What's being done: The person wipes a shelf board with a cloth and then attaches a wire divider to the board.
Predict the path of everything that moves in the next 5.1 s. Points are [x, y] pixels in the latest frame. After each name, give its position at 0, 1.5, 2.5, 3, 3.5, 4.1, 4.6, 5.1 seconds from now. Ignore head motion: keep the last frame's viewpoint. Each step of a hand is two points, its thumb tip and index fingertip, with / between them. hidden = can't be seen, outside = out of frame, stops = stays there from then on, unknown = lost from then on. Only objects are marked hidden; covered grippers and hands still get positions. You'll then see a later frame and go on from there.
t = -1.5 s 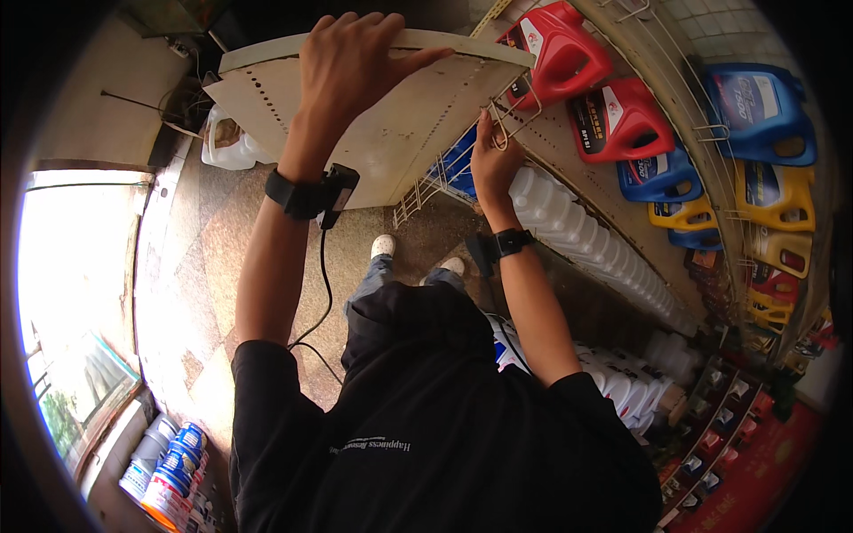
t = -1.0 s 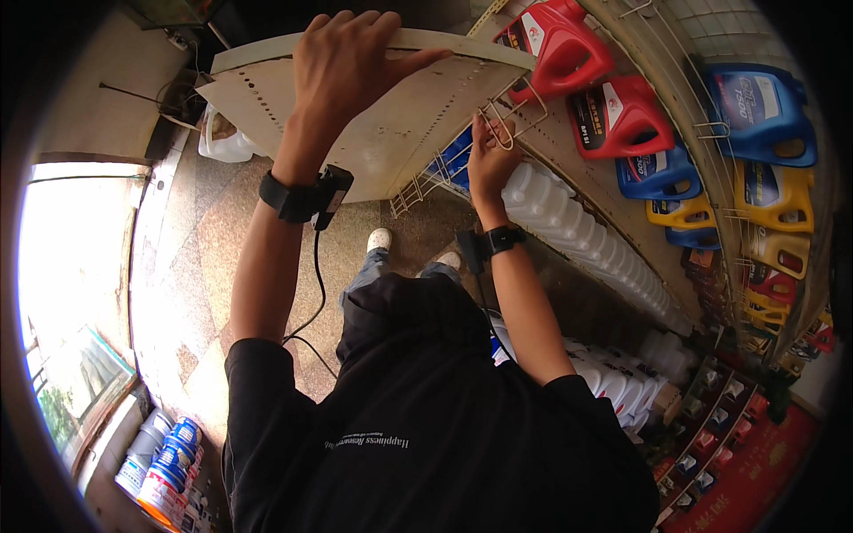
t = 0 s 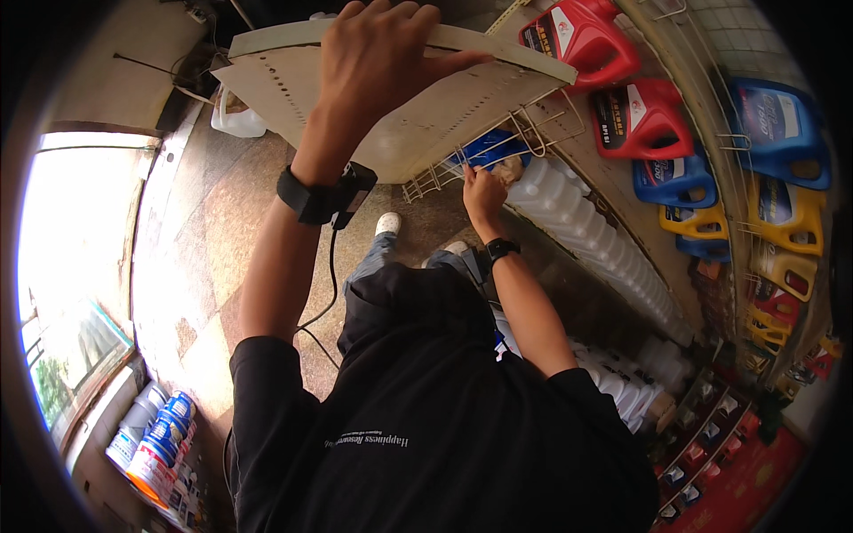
cream metal shelf board: [397, 117] [407, 118] [399, 116] [425, 108] [416, 101] [418, 100] [423, 117] [427, 172]
cream wire divider: [473, 152] [467, 154] [469, 158] [475, 179] [476, 176] [471, 168] [510, 153] [516, 196]
left hand: [477, 56]/[420, 38] [464, 65]/[424, 33] [467, 64]/[411, 43] [466, 79]/[411, 50] [454, 67]/[402, 37] [448, 61]/[406, 27] [458, 77]/[420, 43] [443, 123]/[401, 108]
right hand: [466, 165]/[475, 177] [443, 168]/[448, 179] [429, 179]/[443, 174] [422, 188]/[428, 195] [430, 187]/[429, 196] [423, 194]/[438, 179] [566, 156]/[555, 127] [575, 174]/[544, 116]

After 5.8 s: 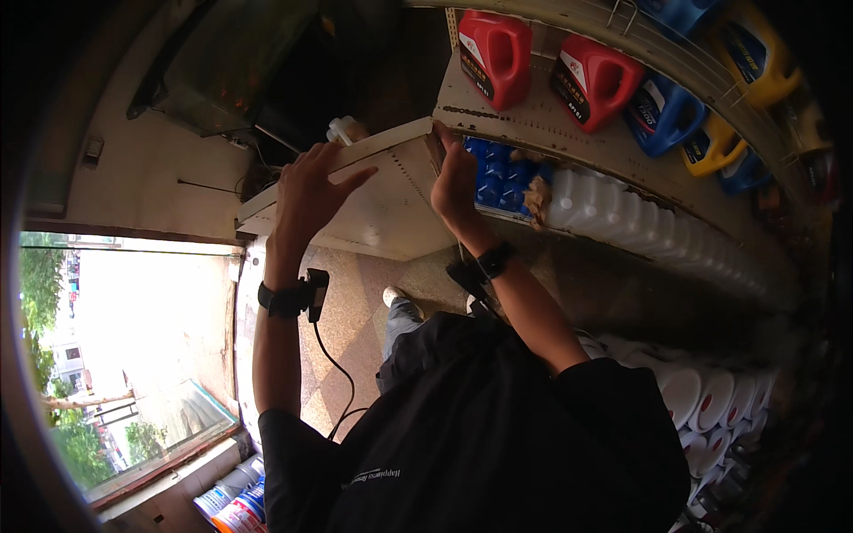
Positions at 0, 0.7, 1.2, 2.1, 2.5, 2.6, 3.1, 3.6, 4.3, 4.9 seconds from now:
cream metal shelf board: [371, 203] [388, 222] [401, 229] [405, 242] [418, 268] [425, 268] [459, 263] [468, 269] [461, 278] [471, 283]
cream wire divider: [437, 167] [437, 199] [433, 225] [436, 261] [410, 271] [415, 272] [437, 266] [445, 273] [429, 291] [439, 298]
left hand: [374, 169]/[343, 154] [435, 140]/[422, 132] [452, 249]/[465, 172] [451, 280]/[446, 235] [349, 300]/[330, 261] [356, 298]/[335, 264] [395, 278]/[386, 230] [378, 283]/[374, 232] [377, 301]/[364, 249] [345, 267]/[344, 265]
right hand: [454, 144]/[436, 122] [450, 221]/[451, 186] [460, 246]/[455, 210] [449, 256]/[454, 228] [461, 258]/[462, 233] [470, 261]/[471, 236] [503, 253]/[502, 233] [501, 258]/[500, 232] [540, 260]/[534, 259] [527, 261]/[518, 260]

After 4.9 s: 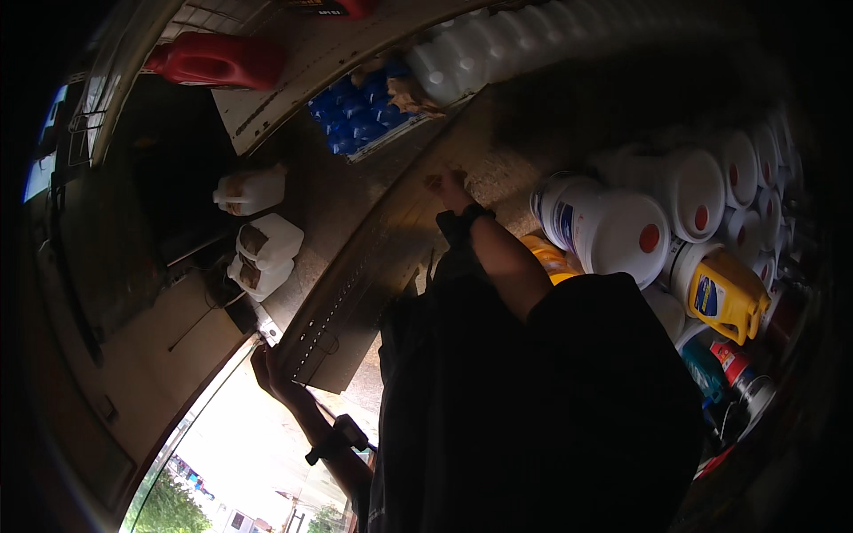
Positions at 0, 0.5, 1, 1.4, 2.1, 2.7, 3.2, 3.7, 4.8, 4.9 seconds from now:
cream metal shelf board: [389, 243] [409, 247] [419, 241] [423, 239] [417, 242] [415, 243] [413, 244] [418, 239] [441, 213] [455, 192]
cream wire divider: [393, 260] [412, 269] [421, 265] [423, 264] [423, 265] [423, 263] [423, 268] [425, 265] [455, 235] [477, 216]
left hand: [265, 349]/[268, 343] [291, 367]/[293, 366] [301, 367]/[302, 365] [303, 359]/[304, 358] [306, 361]/[310, 360] [310, 361]/[315, 352] [310, 358]/[320, 352] [307, 352]/[316, 350] [423, 218]/[411, 183] [470, 214]/[456, 163]
right hand: [442, 162]/[434, 167] [466, 173]/[459, 174] [479, 180]/[478, 177] [484, 170]/[476, 169] [455, 163]/[485, 157] [460, 170]/[479, 179] [434, 169]/[477, 170] [457, 184]/[494, 172] [433, 233]/[470, 211] [425, 244]/[460, 220]

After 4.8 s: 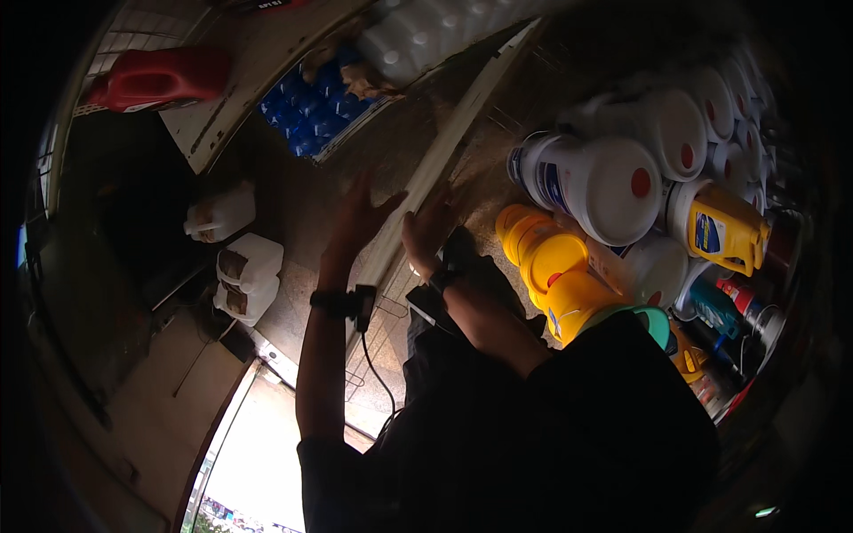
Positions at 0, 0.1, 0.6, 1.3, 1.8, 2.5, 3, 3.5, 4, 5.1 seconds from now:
cream metal shelf board: [420, 193] [430, 168] [392, 188] [375, 232] [373, 358] [351, 403] [361, 399] [369, 329] [351, 315] [289, 370]
cream wire divider: [440, 213] [459, 188] [443, 186] [423, 247] [464, 362] [453, 416] [460, 431] [418, 363] [396, 345] [347, 395]
left hand: [402, 201]/[382, 167] [451, 188]/[426, 137] [435, 211]/[398, 164] [406, 308]/[354, 278] [411, 377]/[353, 356] [405, 383]/[356, 374] [410, 339]/[359, 331] [395, 315]/[355, 303] [388, 307]/[345, 296] [294, 390]/[285, 379]
right hand: [416, 216]/[450, 185] [409, 230]/[442, 196] [383, 282]/[416, 251] [511, 254]/[533, 197] unknown

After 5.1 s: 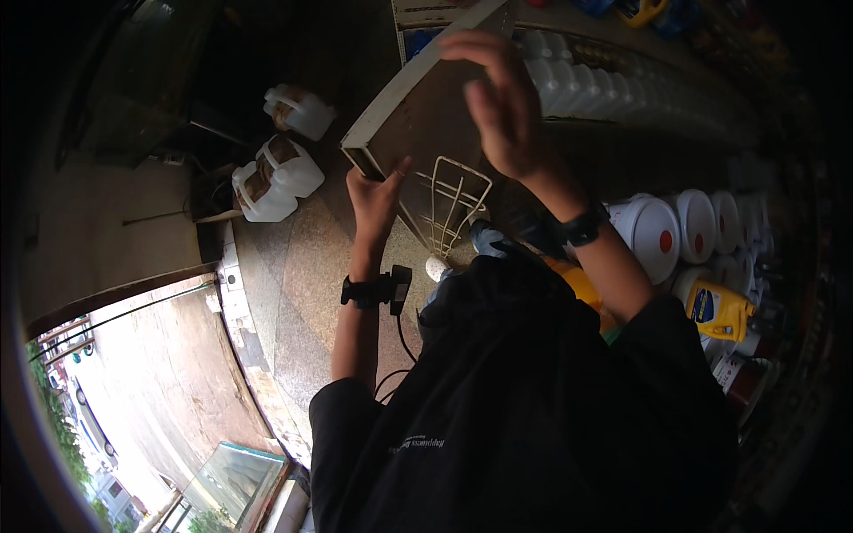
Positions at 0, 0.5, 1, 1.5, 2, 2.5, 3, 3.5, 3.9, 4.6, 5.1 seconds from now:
cream metal shelf board: [433, 133] [459, 106] [479, 96] [489, 100] [480, 102] [463, 95] [493, 102] [488, 96] [501, 109] [505, 118] [513, 125]
cream wire divider: [453, 207] [499, 173] [505, 174] [497, 176] [489, 174] [492, 134] [516, 155] [507, 154] [515, 169] [523, 186] [522, 190]
left hand: [407, 161]/[398, 152] [414, 131]/[435, 148] [438, 127]/[449, 150] [449, 138]/[462, 150] [437, 133]/[464, 128] [449, 102]/[463, 95] [486, 121]/[496, 112] [472, 126]/[488, 127] [480, 145]/[490, 140] [481, 164]/[490, 158] [495, 164]/[503, 153]
right hand: [458, 95]/[452, 60] [506, 150]/[498, 151] [511, 152]/[502, 149] [504, 159]/[498, 154] [490, 158]/[492, 156] [483, 114]/[489, 91] [499, 154]/[497, 156] [498, 161]/[492, 163] [500, 179]/[491, 187] [542, 187]/[531, 159] [546, 154]/[542, 100]

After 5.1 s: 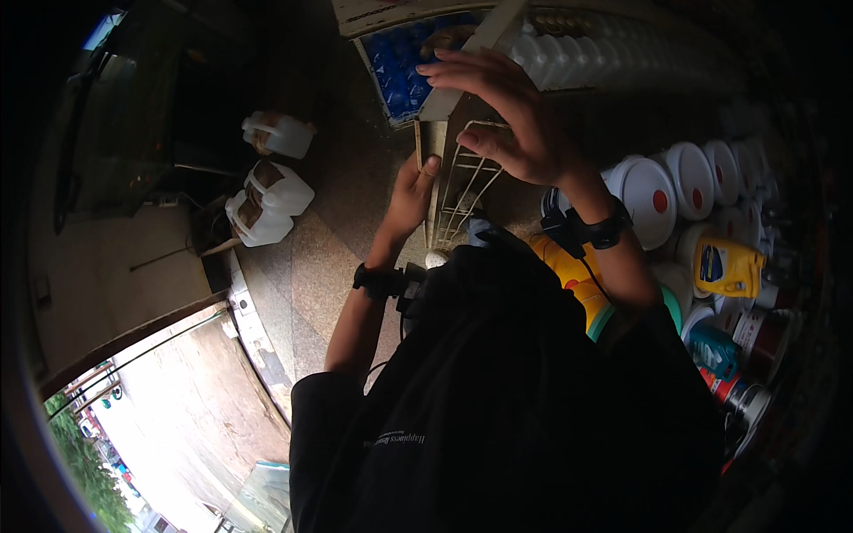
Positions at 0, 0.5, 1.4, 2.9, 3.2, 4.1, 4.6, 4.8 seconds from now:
cream metal shelf board: [446, 113] [447, 134] [431, 162] [394, 66] [388, 59] [374, 55] [380, 103] [378, 101]
cream wire divider: [469, 176] [464, 179] [417, 176] [374, 172] [362, 165] [240, 97] [236, 110] [232, 105]
left hand: [433, 157]/[446, 143] [419, 159]/[433, 150] [440, 204]/[366, 149] [364, 136]/[292, 126] [348, 133]/[277, 125] unknown
right hand: [458, 138]/[441, 85] [409, 122]/[405, 101] [358, 93]/[360, 93] [247, 53]/[260, 61] [234, 56]/[245, 62] [207, 73]/[208, 68] [205, 82]/[208, 83] [201, 84]/[204, 83]

